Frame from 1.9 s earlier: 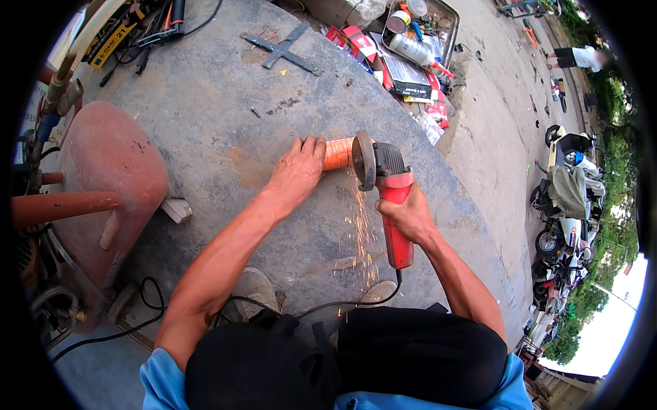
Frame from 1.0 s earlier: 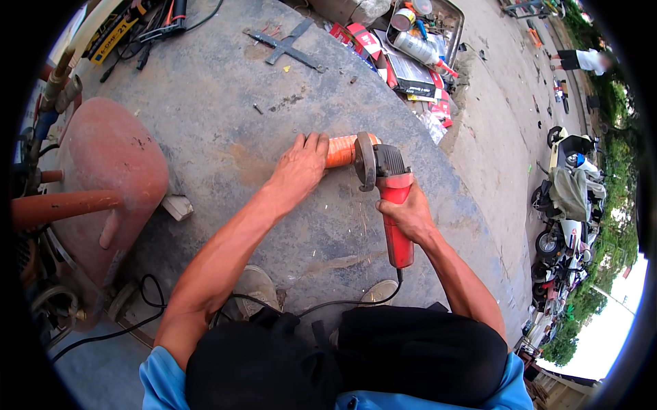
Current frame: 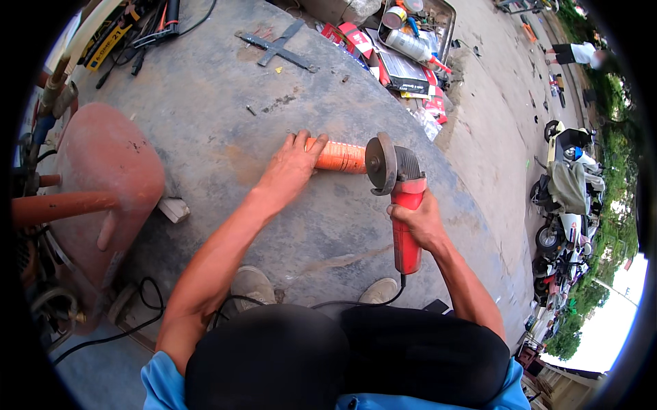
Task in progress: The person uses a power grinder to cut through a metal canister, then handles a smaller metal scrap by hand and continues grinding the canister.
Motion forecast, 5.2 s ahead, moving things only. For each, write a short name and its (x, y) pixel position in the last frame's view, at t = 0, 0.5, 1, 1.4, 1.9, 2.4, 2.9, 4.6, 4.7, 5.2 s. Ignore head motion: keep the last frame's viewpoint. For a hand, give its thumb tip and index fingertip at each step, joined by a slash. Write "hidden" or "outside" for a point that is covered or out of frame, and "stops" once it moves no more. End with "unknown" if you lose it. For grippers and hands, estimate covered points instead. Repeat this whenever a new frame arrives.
red angle grinder: (404, 200) (398, 204) (403, 206) (401, 207) (394, 202) (397, 200) (394, 200) stops
orange metal canister: (340, 157) (331, 171) (335, 158) (329, 166) (326, 169) (332, 171) stops
left hand: (310, 169)/(320, 137) (300, 159)/(333, 138) (306, 174)/(320, 143) (296, 153)/(328, 133) (297, 149)/(329, 132) (301, 168)/(330, 139) stops
right hand: (390, 209)/(400, 188) (385, 218)/(394, 195) (390, 216)/(397, 196) (388, 221)/(394, 200) (382, 218)/(389, 193) stops

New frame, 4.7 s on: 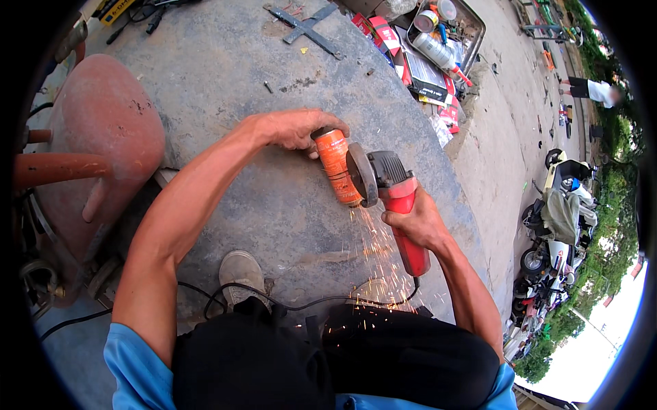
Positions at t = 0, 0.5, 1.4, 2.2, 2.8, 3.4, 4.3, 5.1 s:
red angle grinder: (397, 202) (398, 202) (411, 215) (407, 211) (413, 217) (397, 210) (384, 200) (384, 199)
orange metal canister: (338, 166) (338, 167) (344, 154) (343, 162) (362, 158) (328, 137) (334, 142) (334, 143)
left hand: (310, 153)/(347, 134) (311, 155)/(346, 134) (325, 183)/(314, 148) (334, 200)/(316, 169) (334, 167)/(349, 134) (331, 116)/(343, 95) (340, 109)/(349, 100) (342, 109)/(350, 102)
right hand: (387, 216)/(397, 191) (388, 215)/(398, 192) (399, 220)/(406, 210) (395, 217)/(399, 206) (400, 226)/(407, 210) (383, 220)/(391, 201) (370, 211)/(382, 189) (370, 209)/(384, 187)

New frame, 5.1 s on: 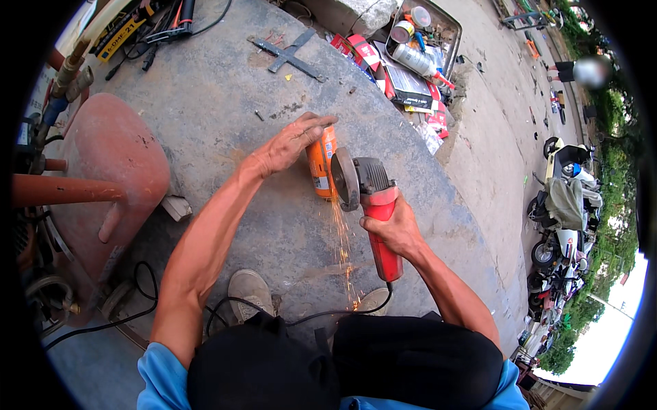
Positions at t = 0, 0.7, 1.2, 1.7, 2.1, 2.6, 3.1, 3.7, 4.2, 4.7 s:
red angle grinder: (378, 209) (378, 209) (386, 214) (389, 212) (407, 214) (407, 217) (403, 220) (408, 218) (390, 213) (387, 213)
orange metal canister: (323, 162) (324, 163) (323, 159) (313, 160) (295, 133) (281, 142) (284, 142) (314, 157) (327, 165) (329, 164)
left hand: (326, 129)/(335, 121) (325, 130)/(336, 121) (321, 126)/(332, 120) (313, 135)/(317, 119) (287, 166)/(310, 140) (263, 170)/(268, 145) (271, 178)/(241, 139) (297, 180)/(277, 143) (307, 184)/(306, 149) (307, 184)/(308, 149)
right hand: (364, 220)/(376, 198) (365, 220)/(377, 198) (371, 225)/(382, 204) (375, 223)/(385, 203) (397, 221)/(401, 210) (398, 222)/(401, 212) (395, 225)/(397, 217) (401, 221)/(403, 213) (379, 223)/(385, 204) (375, 221)/(384, 203)

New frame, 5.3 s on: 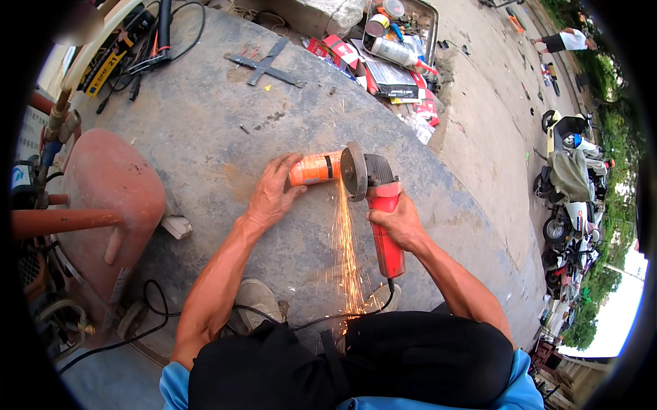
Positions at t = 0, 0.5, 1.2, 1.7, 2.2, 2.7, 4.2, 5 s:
red angle grinder: (382, 205) (382, 205) (381, 206) (383, 206) (386, 205) (421, 203) (413, 211) (413, 211)
orange metal canister: (319, 168) (320, 169) (319, 171) (321, 170) (320, 172) (288, 148) (229, 168) (223, 191)
left hand: (303, 189)/(298, 155) (303, 191)/(300, 156) (305, 192)/(303, 158) (305, 193)/(304, 159) (303, 194)/(303, 161) (276, 194)/(289, 184) (237, 196)/(211, 173) (230, 217)/(207, 200)
right hand: (370, 214)/(378, 195) (370, 215)/(378, 195) (369, 215)/(377, 196) (370, 215)/(379, 196) (374, 213)/(379, 199) (413, 205)/(414, 196) (408, 213)/(410, 206) (405, 217)/(407, 211)

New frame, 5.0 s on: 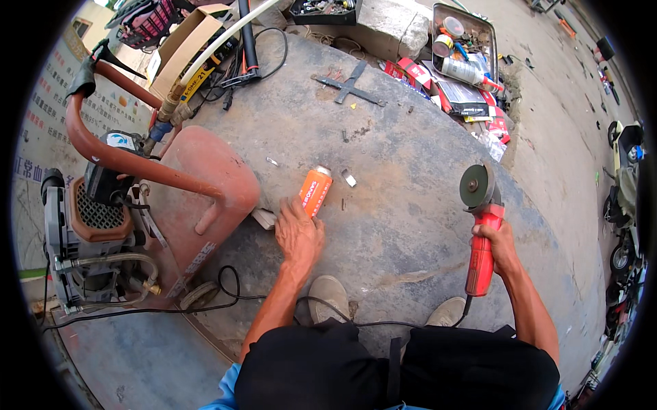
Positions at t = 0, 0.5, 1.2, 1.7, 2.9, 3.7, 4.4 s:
red angle grinder: (485, 224) (482, 227) (480, 228) (463, 227) (445, 217) (445, 215) (449, 213)
narrow metal scrap strip: (272, 161) (272, 161) (401, 183) (398, 190) stops
left hand: (317, 218)/(297, 201) (298, 181)/(282, 168) (388, 188)/(390, 183) (387, 195)/(389, 189) (393, 196)/(395, 191) stops
right hand: (477, 229)/(479, 225) (475, 231)/(477, 225) (473, 232)/(475, 226) (453, 236)/(456, 223) (437, 227)/(447, 208) (435, 225)/(447, 205) (440, 222)/(451, 201)

